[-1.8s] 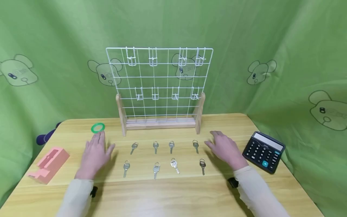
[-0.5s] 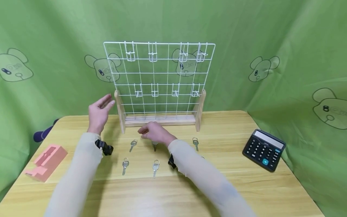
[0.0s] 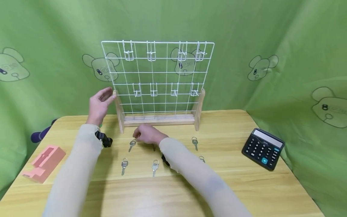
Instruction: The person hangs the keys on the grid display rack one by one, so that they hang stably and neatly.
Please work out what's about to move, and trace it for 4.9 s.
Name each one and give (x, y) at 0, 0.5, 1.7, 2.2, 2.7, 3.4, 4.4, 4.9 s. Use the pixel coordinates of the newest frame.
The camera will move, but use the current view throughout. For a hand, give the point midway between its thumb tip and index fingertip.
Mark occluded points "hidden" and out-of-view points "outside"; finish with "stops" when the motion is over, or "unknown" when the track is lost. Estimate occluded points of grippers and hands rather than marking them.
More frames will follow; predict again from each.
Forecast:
silver key with ring: (132, 145) (132, 144) (131, 144) (133, 140) (132, 132) (132, 127) (132, 112) (130, 102)
right hand: (144, 138) (143, 139) (142, 137) (141, 133) (140, 127) (140, 121) (139, 106) (139, 96)

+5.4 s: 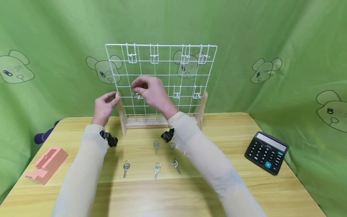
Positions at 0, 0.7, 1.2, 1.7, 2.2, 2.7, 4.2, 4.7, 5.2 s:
silver key with ring: (132, 95) (133, 84) (133, 70) (132, 64) stops
right hand: (141, 89) (142, 78) (142, 65) (141, 56) (141, 57) (144, 65) (164, 126) (166, 134) (165, 139)

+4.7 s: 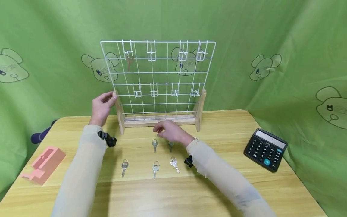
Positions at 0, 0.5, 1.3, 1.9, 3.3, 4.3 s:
silver key with ring: (155, 145) (155, 145) (155, 145) (155, 146) (155, 135) (155, 130)
right hand: (164, 133) (164, 138) (164, 139) (164, 138) (164, 130) (163, 123)

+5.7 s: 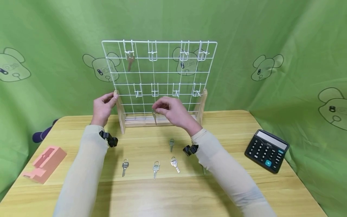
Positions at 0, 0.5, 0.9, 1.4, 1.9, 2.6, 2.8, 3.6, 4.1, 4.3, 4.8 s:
silver key with ring: (155, 116) (155, 110) (156, 104) (156, 95) (158, 84) (157, 66) (157, 66) (153, 63) stops
right hand: (164, 109) (164, 103) (164, 97) (164, 88) (167, 77) (166, 58) (166, 56) (165, 57) (169, 84) (172, 93) (177, 112)

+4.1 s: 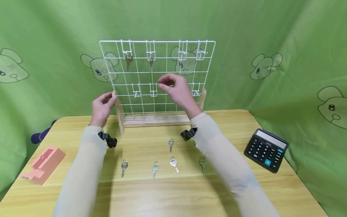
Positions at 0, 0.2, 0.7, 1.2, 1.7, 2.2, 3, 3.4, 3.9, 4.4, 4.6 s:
right hand: (168, 84) (171, 93) (176, 112) (180, 123) (182, 132) (180, 137) (180, 139) (180, 138) (181, 135) stops

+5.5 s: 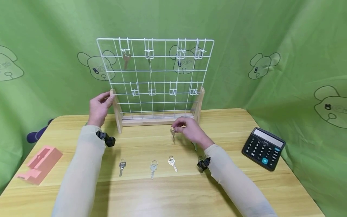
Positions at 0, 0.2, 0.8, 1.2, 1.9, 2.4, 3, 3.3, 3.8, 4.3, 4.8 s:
silver key with ring: (173, 134) (173, 133) (174, 129) (176, 123) (177, 114) (179, 104) (180, 92) (180, 86) (181, 76) (184, 68) (185, 62)
right hand: (182, 128) (182, 127) (183, 123) (185, 118) (187, 107) (189, 98) (190, 84) (191, 78) (192, 69) (195, 61) (196, 53)

